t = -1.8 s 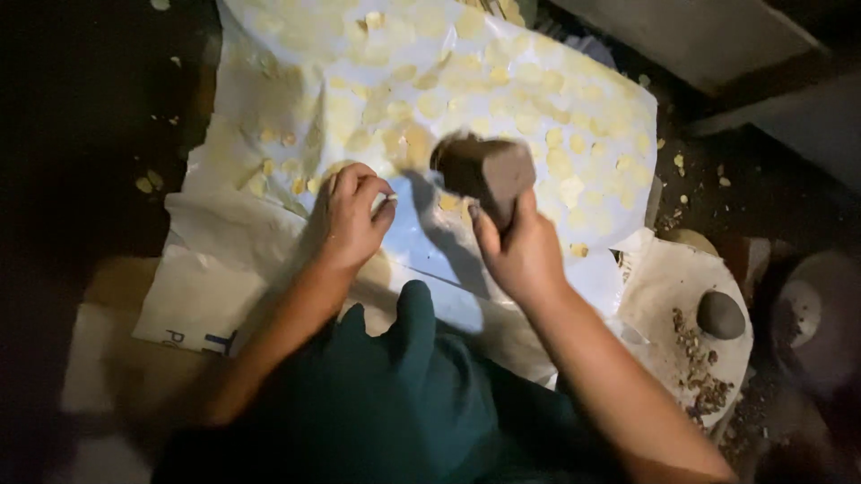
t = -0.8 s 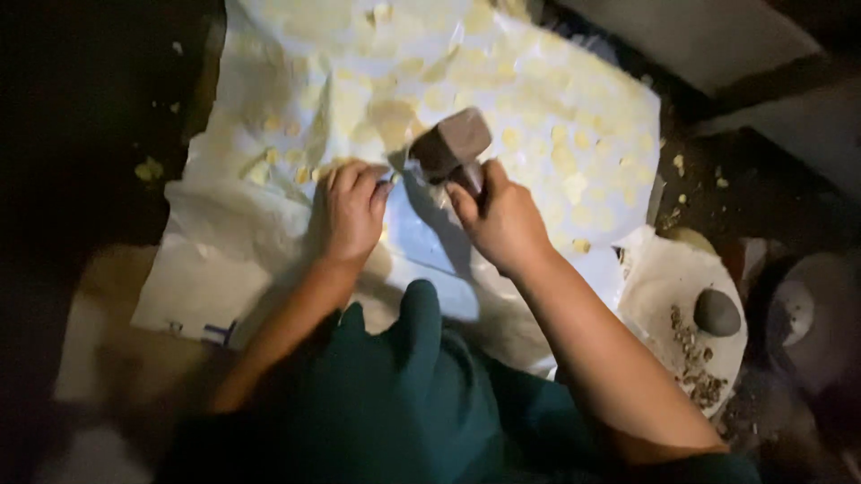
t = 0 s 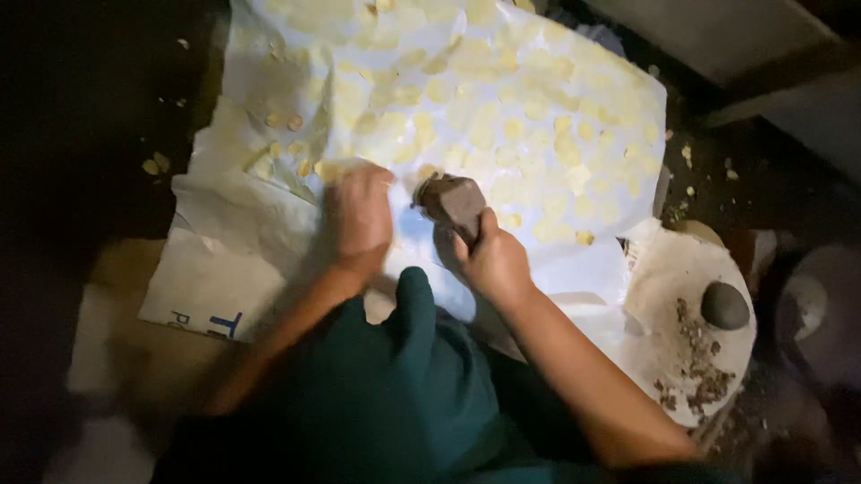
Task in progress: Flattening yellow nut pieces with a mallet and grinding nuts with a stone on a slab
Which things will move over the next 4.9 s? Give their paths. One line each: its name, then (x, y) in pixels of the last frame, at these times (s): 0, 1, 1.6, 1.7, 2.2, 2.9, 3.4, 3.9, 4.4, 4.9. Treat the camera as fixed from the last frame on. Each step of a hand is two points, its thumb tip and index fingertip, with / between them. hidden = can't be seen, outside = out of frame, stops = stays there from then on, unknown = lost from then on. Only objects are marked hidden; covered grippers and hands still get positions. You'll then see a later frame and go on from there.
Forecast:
brown square-headed mallet: (456, 207) (470, 177) (458, 139) (490, 146) (429, 165) (540, 314) (568, 317) (604, 259) (642, 293) (642, 293)
white plastic sheet with flattened yellow chips: (424, 148) (424, 148) (424, 148) (424, 148) (424, 148) (477, 183) (460, 163) (525, 156) stops
left hand: (393, 193)/(397, 183) (398, 198)/(388, 192) (401, 201)/(402, 198) (414, 201)/(414, 198) (301, 181)/(305, 173) (495, 232)/(496, 177) (491, 178)/(487, 125) (494, 336)/(501, 329) (610, 355)/(621, 342) (679, 434)/(691, 425)
right hand: (466, 245)/(486, 225) (453, 225)/(466, 219) (449, 200)/(476, 189) (466, 213)/(482, 193) (433, 215)/(458, 199) (521, 339)/(543, 335) (546, 340)/(565, 338) (585, 284)/(600, 283) (693, 424)/(690, 396) (688, 467)/(705, 451)

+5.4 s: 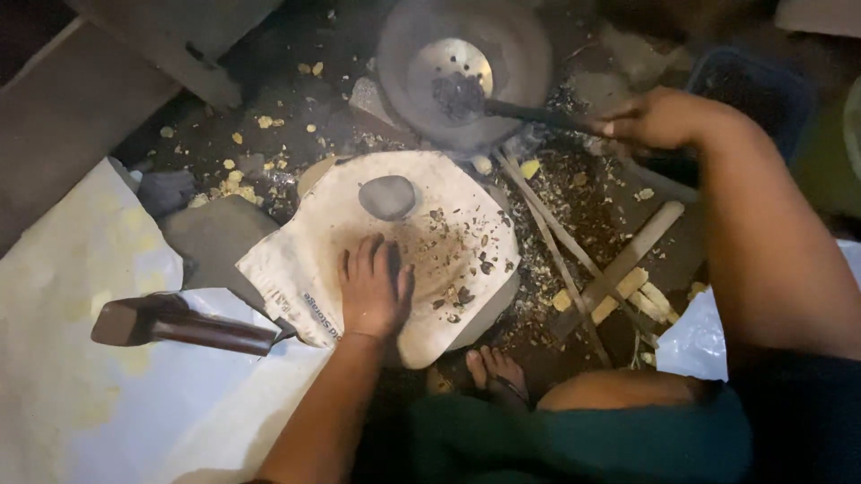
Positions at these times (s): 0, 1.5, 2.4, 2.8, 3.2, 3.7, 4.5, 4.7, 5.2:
round grey stone: (387, 196) (387, 196) (387, 196) (387, 196) (387, 196) (378, 208) (441, 241) (420, 250) (407, 259)
handful of nuts with yellow kernels: hidden hidden hidden hidden (448, 90) (364, 270) (383, 270) (380, 269) (376, 268)
left hand: (408, 268)/(389, 242) (404, 270)/(385, 244) (405, 272)/(386, 246) (402, 273)/(385, 246) (400, 274)/(380, 247) (333, 263)/(355, 247) (390, 272)/(384, 262) (385, 271)/(381, 264) (381, 272)/(377, 259)
right hand: (608, 128)/(610, 122) (618, 132)/(622, 146) (606, 123)/(606, 83) (447, 88)/(475, 70) (445, 102)/(447, 93) (384, 203)/(377, 193) (434, 262)/(427, 230) (422, 275)/(409, 246) (401, 275)/(385, 246)

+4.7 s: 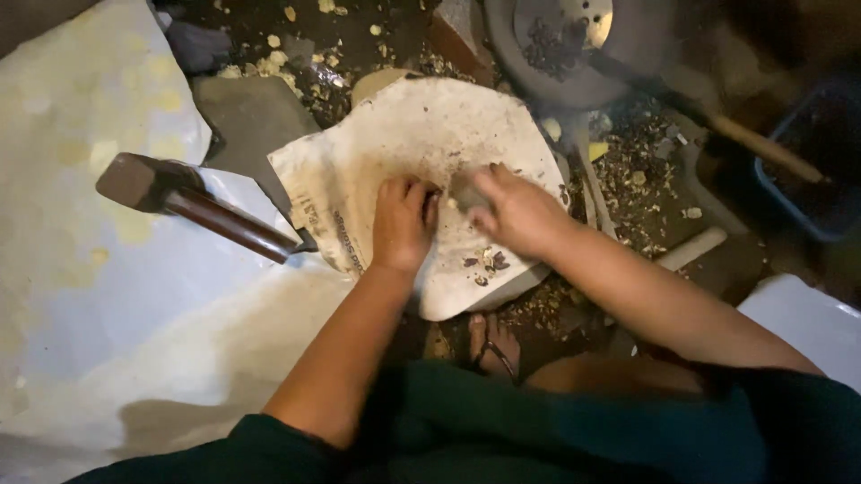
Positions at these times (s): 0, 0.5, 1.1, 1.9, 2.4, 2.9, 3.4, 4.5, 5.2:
round grey stone: (471, 191) (455, 199) (467, 199) (452, 171) (433, 176) (438, 160) (431, 170) (437, 180) (483, 158)
handful of nuts with yellow kernels: (433, 198) (431, 195) (436, 193) (428, 184) (418, 190) (418, 180) (418, 190) (415, 194) (457, 197)
left hand: (438, 202)/(437, 193) (433, 202)/(434, 186) (438, 199)/(430, 188) (423, 190)/(417, 182) (421, 197)/(405, 165) (415, 190)/(415, 178) (422, 200)/(405, 173) (411, 201)/(409, 185) (426, 196)/(424, 190)
right hand: (478, 219)/(473, 184) (461, 213)/(454, 177) (469, 213)/(465, 177) (455, 187)/(454, 153) (444, 191)/(433, 154) (443, 181)/(439, 146) (443, 195)/(430, 159) (447, 197)/(439, 160) (483, 179)/(488, 143)

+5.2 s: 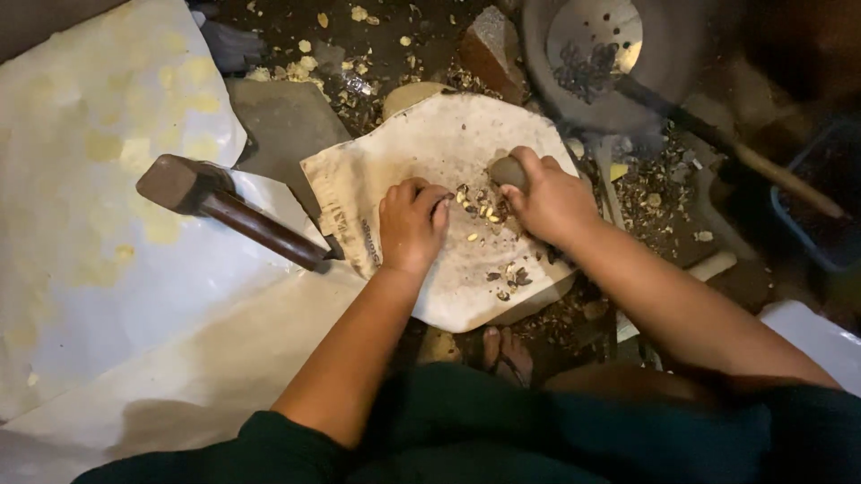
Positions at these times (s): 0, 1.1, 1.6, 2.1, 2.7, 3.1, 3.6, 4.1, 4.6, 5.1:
round grey stone: (509, 172) (515, 183) (549, 227) (549, 227) (549, 227) (549, 227) (549, 227) (540, 221) (570, 209) (570, 209)
handful of nuts with yellow kernels: (475, 206) (475, 206) (481, 220) (467, 220) (498, 229) (498, 229) (498, 229) (498, 229) (481, 202) (473, 207)
right hand: (507, 192)/(515, 158) (514, 204)/(519, 165) (496, 239)/(496, 240) (462, 229)/(468, 228) (462, 241)/(469, 239) (563, 271)/(560, 270) (708, 420)/(702, 427) (532, 246)/(524, 191) (499, 227)/(490, 209) (477, 193)/(473, 185)

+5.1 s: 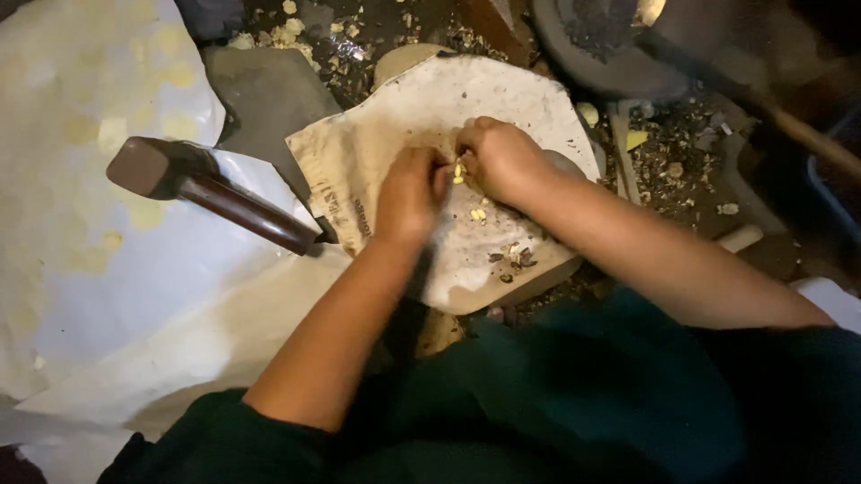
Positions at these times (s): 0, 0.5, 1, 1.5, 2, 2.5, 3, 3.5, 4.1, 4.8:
brown square-headed mallet: (200, 188) (200, 188) (200, 188) (200, 188) (200, 188) (200, 188) (200, 188) (200, 188) (155, 186) (216, 181)
handful of nuts with yellow kernels: (459, 172) (473, 181) (456, 182) (427, 181) (434, 188) (430, 173) (420, 181) (419, 193) (74, 264) (49, 267)
left hand: (450, 173)/(440, 166) (457, 167)/(459, 165) (449, 152)/(459, 174) (419, 157)/(437, 144) (433, 186)/(449, 158) (433, 193)/(435, 188) (423, 165)/(426, 167) (409, 159)/(424, 175) (71, 258)/(72, 252) (118, 240)/(112, 234)
right hand: (465, 159)/(461, 150) (494, 211)/(487, 193) (478, 201)/(470, 172) (481, 191)/(477, 182) (497, 210)/(491, 201) (505, 181)/(499, 171) (468, 191)/(460, 178) (439, 177)/(434, 151) (137, 239)/(158, 207) (177, 236)/(206, 203)

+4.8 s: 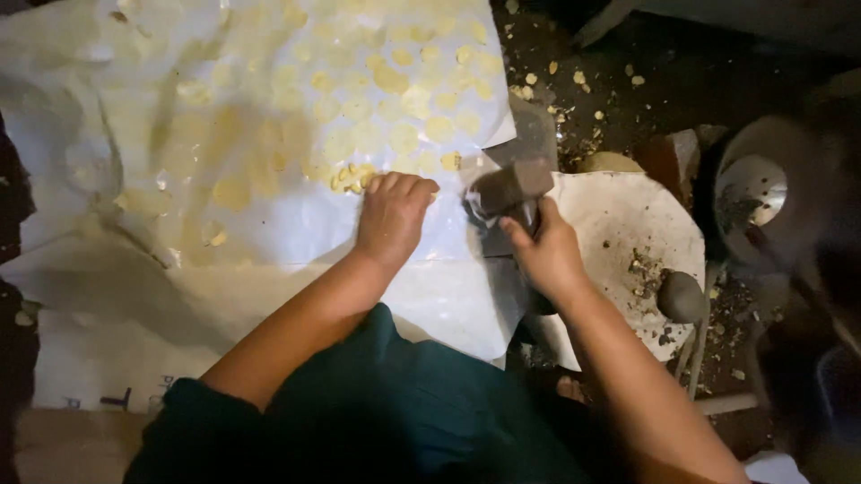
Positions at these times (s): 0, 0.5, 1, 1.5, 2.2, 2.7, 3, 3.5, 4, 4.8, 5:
brown square-headed mallet: (513, 195) (465, 193) (454, 179) (445, 195) (478, 139) (423, 180) (425, 182) (419, 165) (421, 112) (398, 103) (347, 188)
left hand: (435, 196)/(436, 190) (381, 195)/(375, 170) (392, 205)/(388, 200) (365, 199)/(361, 182) (388, 203)/(382, 188) (341, 207)/(340, 192) (344, 210)/(343, 203) (334, 204)/(331, 204) (334, 217)/(311, 171) (316, 204)/(305, 198) (249, 211)/(241, 193)
right hand: (497, 226)/(526, 213) (461, 226)/(489, 210) (451, 214)/(474, 198) (439, 229)/(469, 215) (451, 191)/(486, 190) (422, 217)/(445, 193) (420, 219)/(445, 206) (406, 215)/(408, 202) (398, 176)/(424, 161) (359, 191)/(381, 153) (357, 227)/(377, 195)

